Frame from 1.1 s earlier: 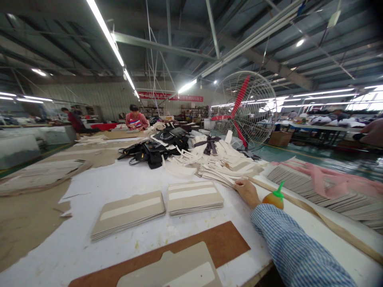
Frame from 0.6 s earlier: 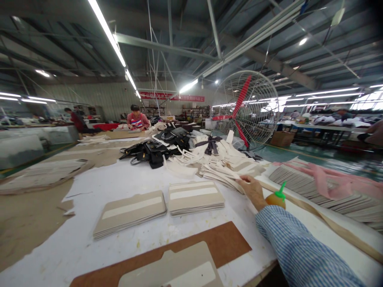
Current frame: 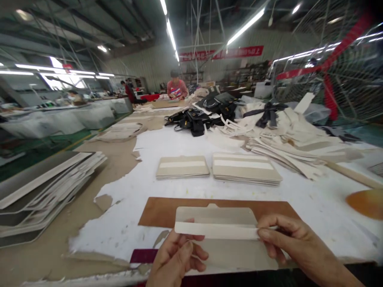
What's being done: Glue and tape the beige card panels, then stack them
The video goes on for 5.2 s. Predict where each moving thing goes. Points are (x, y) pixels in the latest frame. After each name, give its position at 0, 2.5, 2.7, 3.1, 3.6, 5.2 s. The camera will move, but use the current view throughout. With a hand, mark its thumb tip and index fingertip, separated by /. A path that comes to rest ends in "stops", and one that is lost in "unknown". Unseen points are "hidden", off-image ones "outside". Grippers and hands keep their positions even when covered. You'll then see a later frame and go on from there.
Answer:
cream tape strip: (217, 231) (210, 205) (213, 208) (211, 205) (212, 205) (211, 209)
left hand: (188, 240)/(196, 229) (178, 221)/(186, 220) (178, 220)/(186, 217) (179, 221)/(185, 214) (179, 220)/(184, 213) (211, 234)/(202, 216)

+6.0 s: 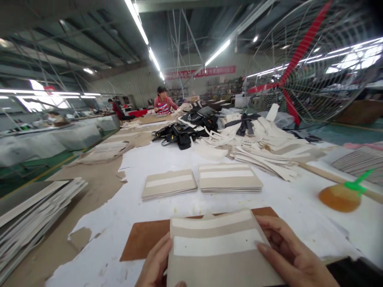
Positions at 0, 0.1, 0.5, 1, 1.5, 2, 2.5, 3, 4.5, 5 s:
beige card panel with white stripe: (218, 249) (225, 224) (228, 176) (220, 177) stops
cream tape strip: (212, 222) (220, 200) (227, 167) (222, 168) stops
beige card panel with white stripe: (170, 182) (170, 182) (170, 182) (170, 182) (169, 184) (165, 185) (163, 185) (165, 179) (202, 261) (200, 257)
amber glue bottle with green nozzle: (341, 197) (341, 197) (341, 197) (341, 197) (341, 197) (341, 197) (341, 197) (341, 197) (341, 197) (307, 201)
right hand: (259, 236)/(253, 221) (262, 213)/(261, 201) (251, 171)/(252, 167) (222, 191)/(217, 193) (191, 194)/(179, 173) (189, 190)/(176, 166) (187, 187)/(176, 168) (184, 160)/(180, 160) unknown

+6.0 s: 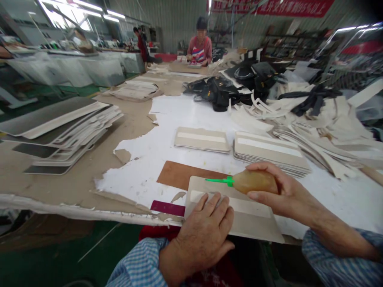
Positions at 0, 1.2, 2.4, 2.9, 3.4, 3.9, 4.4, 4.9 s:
amber glue bottle with green nozzle: (253, 183) (223, 170) (219, 168) (238, 171) (243, 171) (252, 172) (259, 174) (265, 174)
left hand: (238, 248)/(233, 210) (235, 244)/(232, 211) (235, 242)/(232, 210) (234, 242)/(231, 211) (233, 238)/(230, 209) stops
right hand: (247, 191)/(249, 172) (218, 172)/(217, 165) (216, 170)/(215, 164) (235, 173)/(234, 168) (239, 173)/(239, 167) (248, 174)/(247, 169) (253, 176)/(253, 171) (260, 176)/(259, 173)

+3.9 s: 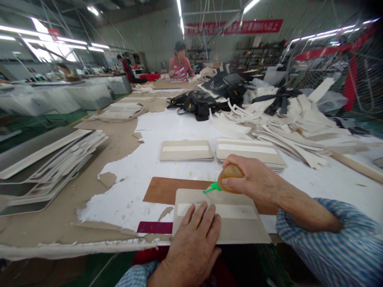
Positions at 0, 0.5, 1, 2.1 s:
amber glue bottle with green nozzle: (230, 178) (236, 178) (242, 178) (271, 180)
right hand: (227, 180)/(226, 175) (232, 181)/(232, 176) (238, 180)/(237, 177) (265, 181)/(265, 178)

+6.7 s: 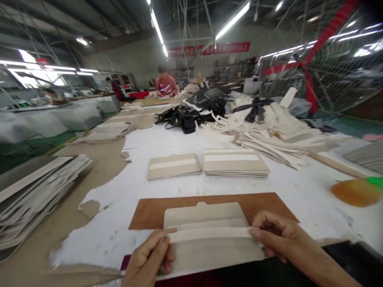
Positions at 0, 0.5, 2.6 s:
cream tape strip: (211, 234) (205, 213) (204, 209)
left hand: (167, 235)/(174, 235) (167, 219)/(166, 225) (168, 215)/(173, 218)
right hand: (249, 226)/(255, 237) (235, 203)/(240, 210) unknown

